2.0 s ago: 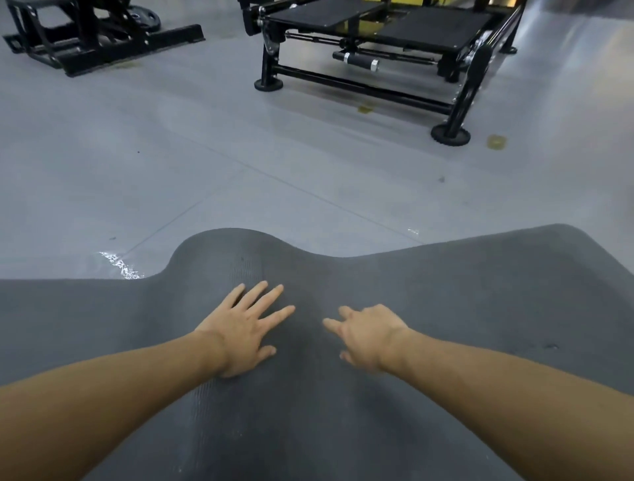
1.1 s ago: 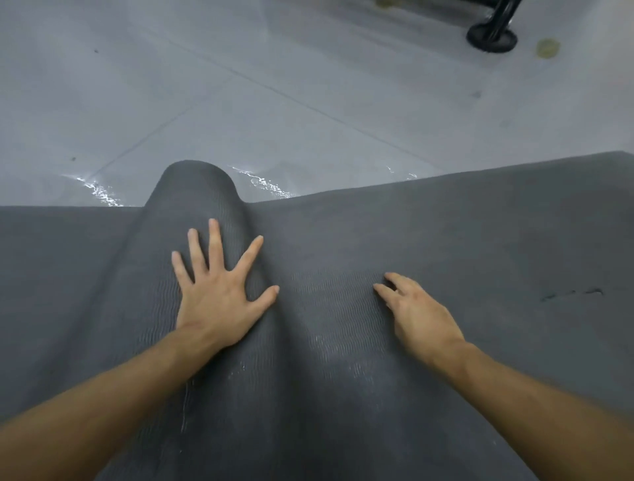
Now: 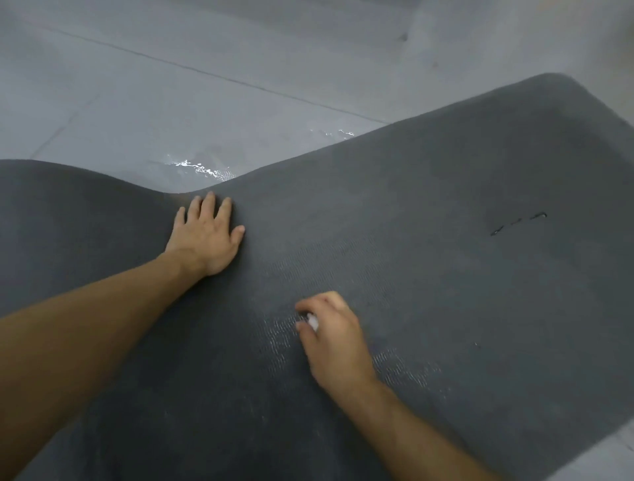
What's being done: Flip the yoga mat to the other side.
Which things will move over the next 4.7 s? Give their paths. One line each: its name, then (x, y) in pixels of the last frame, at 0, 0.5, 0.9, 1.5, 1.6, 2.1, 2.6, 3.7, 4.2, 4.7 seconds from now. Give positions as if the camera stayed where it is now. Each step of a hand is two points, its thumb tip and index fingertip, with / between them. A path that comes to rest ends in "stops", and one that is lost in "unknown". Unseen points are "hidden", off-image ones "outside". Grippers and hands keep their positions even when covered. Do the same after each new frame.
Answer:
dark gray yoga mat: (203, 327) (206, 341) (200, 350) (234, 317) (227, 311) (224, 283) (206, 288) (234, 298) (251, 298) (236, 327)
white wet wipe: (313, 321) (265, 300) (225, 281) (161, 253) (162, 254) (155, 210) hidden hidden (203, 281) (214, 283)
left hand: (241, 226)/(224, 200) (333, 352)/(330, 300) (309, 436)/(310, 377) (65, 298)/(60, 248) (12, 264)/(4, 216) outside outside (41, 276)/(17, 266) (101, 318)/(83, 289) (140, 426)/(106, 370)
right hand: (302, 321)/(298, 307) (367, 376)/(349, 360) (328, 440)/(314, 429) (117, 246)/(101, 245) (99, 225)/(78, 223) (29, 183)/(57, 163) (25, 197)/(40, 184) (147, 260)/(136, 238) (176, 311)/(168, 278) (179, 323)/(187, 279)

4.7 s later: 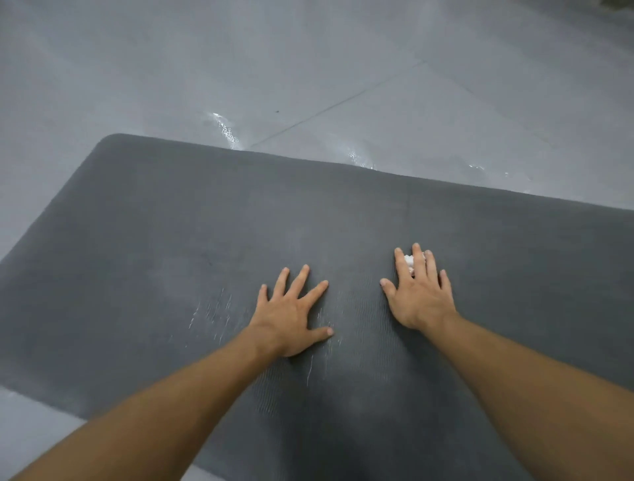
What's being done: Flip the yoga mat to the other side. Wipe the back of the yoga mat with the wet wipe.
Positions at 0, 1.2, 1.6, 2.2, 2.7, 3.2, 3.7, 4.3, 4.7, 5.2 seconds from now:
white wet wipe: (412, 263) (379, 309) (341, 339) (350, 335) (303, 309) (213, 285) (213, 283) (241, 351) (165, 287) (243, 364)
left hand: (332, 327)/(325, 276) (284, 391)/(289, 339) (260, 344)/(265, 316) (338, 345)/(342, 337) (269, 314)/(270, 303) (129, 305)/(125, 302) (231, 311)/(235, 277) (250, 403)/(254, 352) (184, 310)/(168, 278) (250, 415)/(250, 364)
right hand: (385, 276)/(400, 249) (357, 340)/(360, 295) (351, 354)/(328, 314) (360, 328)/(356, 313) (344, 310)/(343, 308) (321, 287)/(320, 296) (324, 306)/(330, 273) stops

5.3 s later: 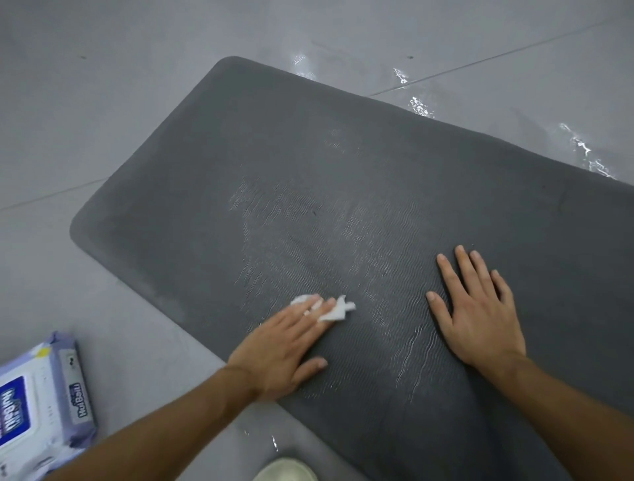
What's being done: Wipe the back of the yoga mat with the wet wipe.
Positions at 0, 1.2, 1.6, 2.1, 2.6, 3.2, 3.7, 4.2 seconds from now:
white wet wipe: (323, 307) (225, 278) (367, 372) (266, 252) (404, 346) (376, 287) (322, 291) (355, 335)
left hand: (325, 356)/(330, 307) (247, 305)/(226, 277) (359, 455)/(380, 399) (288, 294)/(274, 254) (391, 396)/(413, 351) (384, 350)/(392, 295) (325, 342)/(334, 294) (360, 409)/(373, 353)
right hand: (436, 291)/(448, 256) (433, 358)/(447, 317) (435, 359)/(449, 318) (434, 358)/(449, 315) (450, 349)/(460, 310) (468, 330)/(483, 291) stops

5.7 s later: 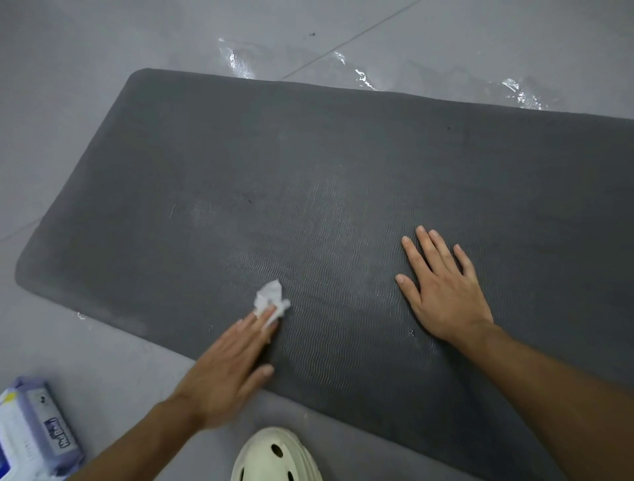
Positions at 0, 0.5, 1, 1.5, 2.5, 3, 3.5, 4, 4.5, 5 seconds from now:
white wet wipe: (270, 301) (302, 300) (217, 286) (351, 296) (464, 286) (413, 304) (438, 236) (502, 240) (359, 342) (541, 287)
left hand: (272, 362)/(275, 313) (312, 370)/(313, 318) (209, 322)/(199, 288) (356, 353)/(354, 298) (292, 284)/(282, 249) stops
right hand: (405, 272)/(412, 236) (404, 274)/(413, 239) (404, 277)/(413, 240) (401, 308)/(409, 267) (465, 304)/(477, 268) (399, 344)/(408, 292) (407, 265)/(438, 226) (472, 263)/(499, 232) (346, 396)/(351, 335) (510, 315)/(535, 279)

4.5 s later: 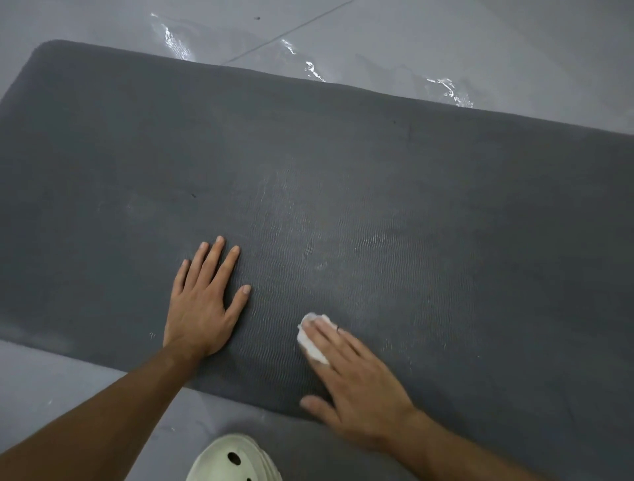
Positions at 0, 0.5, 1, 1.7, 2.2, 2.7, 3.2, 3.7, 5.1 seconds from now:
white wet wipe: (315, 336) (477, 271) (348, 335) (286, 287) (413, 174) (227, 204) (226, 147) (167, 120) (59, 176)
left hand: (243, 284)/(231, 247) (243, 284)/(232, 248) (242, 283)/(231, 247) (243, 284)/(231, 247) (189, 239)/(177, 212) (146, 193)/(133, 166) (132, 185)/(120, 161) (108, 186)/(90, 170) outside
right hand: (304, 392)/(307, 330) (452, 298)/(472, 264) (354, 383)/(341, 330) (283, 338)/(286, 289) (390, 197)/(418, 173) (219, 240)/(228, 203) (220, 180)/(230, 148) (174, 142)/(175, 119) (74, 200)/(66, 178)

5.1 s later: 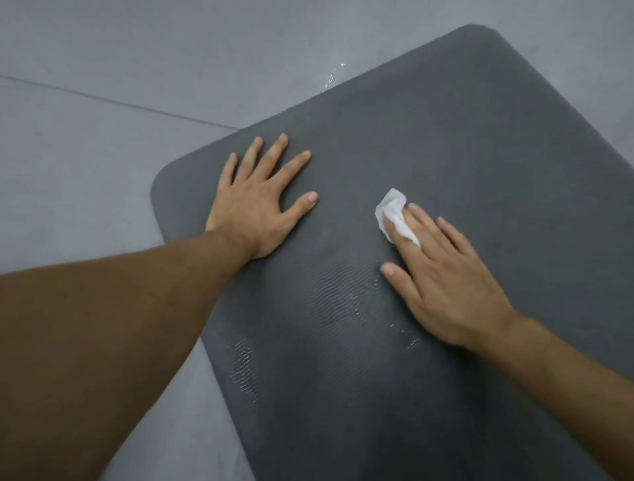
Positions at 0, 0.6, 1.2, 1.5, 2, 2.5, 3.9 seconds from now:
white wet wipe: (395, 216) (271, 355) (391, 203) (277, 378) (458, 181) (341, 268) (320, 105)
right hand: (390, 262)/(393, 215) (274, 428)/(267, 350) (362, 250)/(389, 199) (282, 455)/(277, 372) (414, 232)/(445, 188) (351, 330)/(344, 269) (323, 146)/(316, 116)

